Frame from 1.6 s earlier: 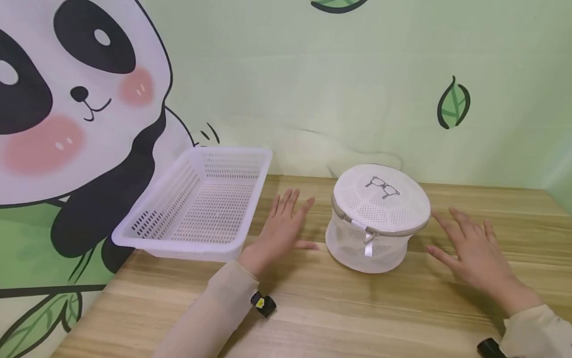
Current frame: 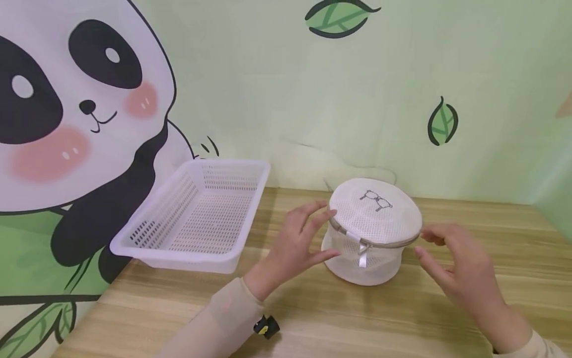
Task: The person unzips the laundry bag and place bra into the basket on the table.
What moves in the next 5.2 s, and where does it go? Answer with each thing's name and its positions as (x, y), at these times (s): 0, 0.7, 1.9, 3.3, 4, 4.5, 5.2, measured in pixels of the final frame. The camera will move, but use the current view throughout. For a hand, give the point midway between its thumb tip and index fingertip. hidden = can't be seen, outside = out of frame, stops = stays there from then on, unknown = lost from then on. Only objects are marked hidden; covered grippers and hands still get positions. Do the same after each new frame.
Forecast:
left hand: (330, 230) (345, 234) (353, 232) (356, 235) (357, 235) (354, 236) (352, 235)
right hand: (406, 236) (375, 250) (365, 253) (372, 250) (374, 248) (372, 249) (370, 252)

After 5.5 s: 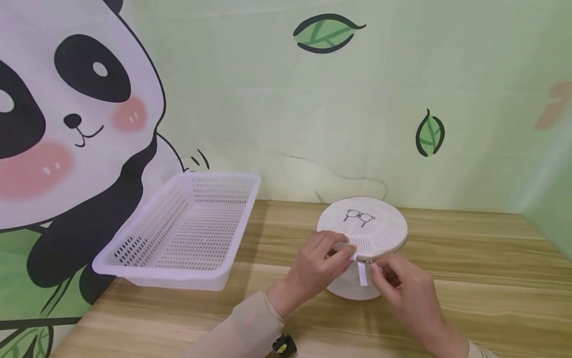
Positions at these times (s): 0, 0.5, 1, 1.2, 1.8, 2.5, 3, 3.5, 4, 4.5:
left hand: (344, 246) (342, 245) (338, 244) (337, 244) (335, 244) (332, 242) (330, 240) (327, 239) (326, 238) (324, 235)
right hand: (365, 263) (368, 262) (368, 260) (369, 260) (369, 260) (372, 258) (376, 256) (379, 254) (383, 252) (384, 251)

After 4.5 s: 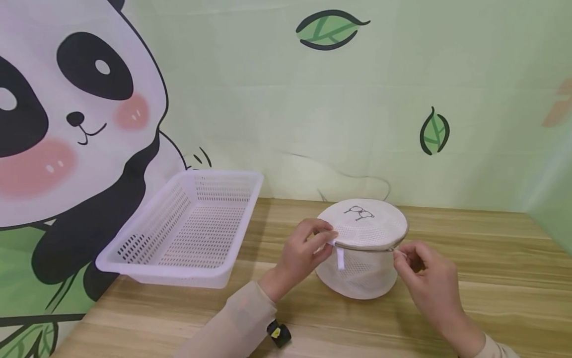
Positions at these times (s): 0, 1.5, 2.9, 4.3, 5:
left hand: (327, 233) (325, 228) (356, 252) (351, 251) (347, 249)
right hand: (387, 249) (384, 252) (371, 260) (361, 267) (366, 264)

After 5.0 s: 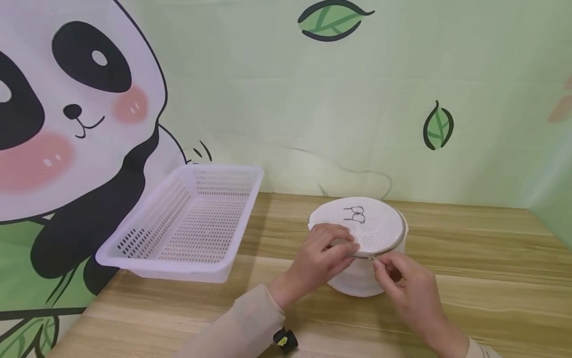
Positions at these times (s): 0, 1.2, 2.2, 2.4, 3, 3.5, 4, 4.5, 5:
left hand: (348, 245) (343, 244) (338, 240) (338, 239) (335, 236) (331, 233) (329, 228) (334, 230) (346, 240)
right hand: (368, 260) (375, 256) (383, 250) (385, 249) (388, 246) (386, 249) (380, 252) (377, 254) (375, 257)

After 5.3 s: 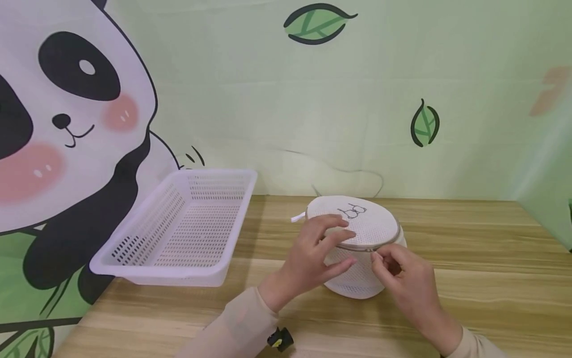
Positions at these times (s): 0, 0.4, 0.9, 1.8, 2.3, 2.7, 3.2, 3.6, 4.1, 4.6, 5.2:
right hand: (366, 253) (365, 255) (359, 258) (354, 262) (355, 262) (358, 261) (360, 259) (363, 256) (367, 253) (370, 251) (373, 247)

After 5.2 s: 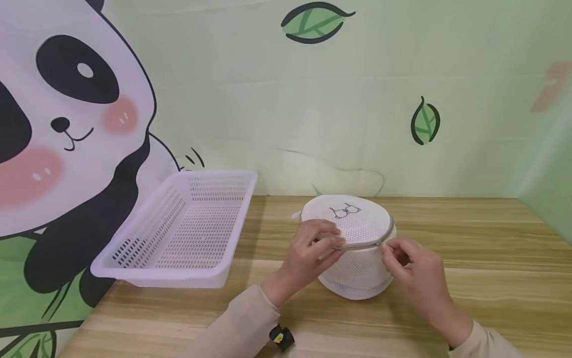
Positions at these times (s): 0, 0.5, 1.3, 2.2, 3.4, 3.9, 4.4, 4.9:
left hand: (336, 241) (335, 240) (332, 237) (326, 230) (322, 225) (321, 222) (338, 233) (347, 240)

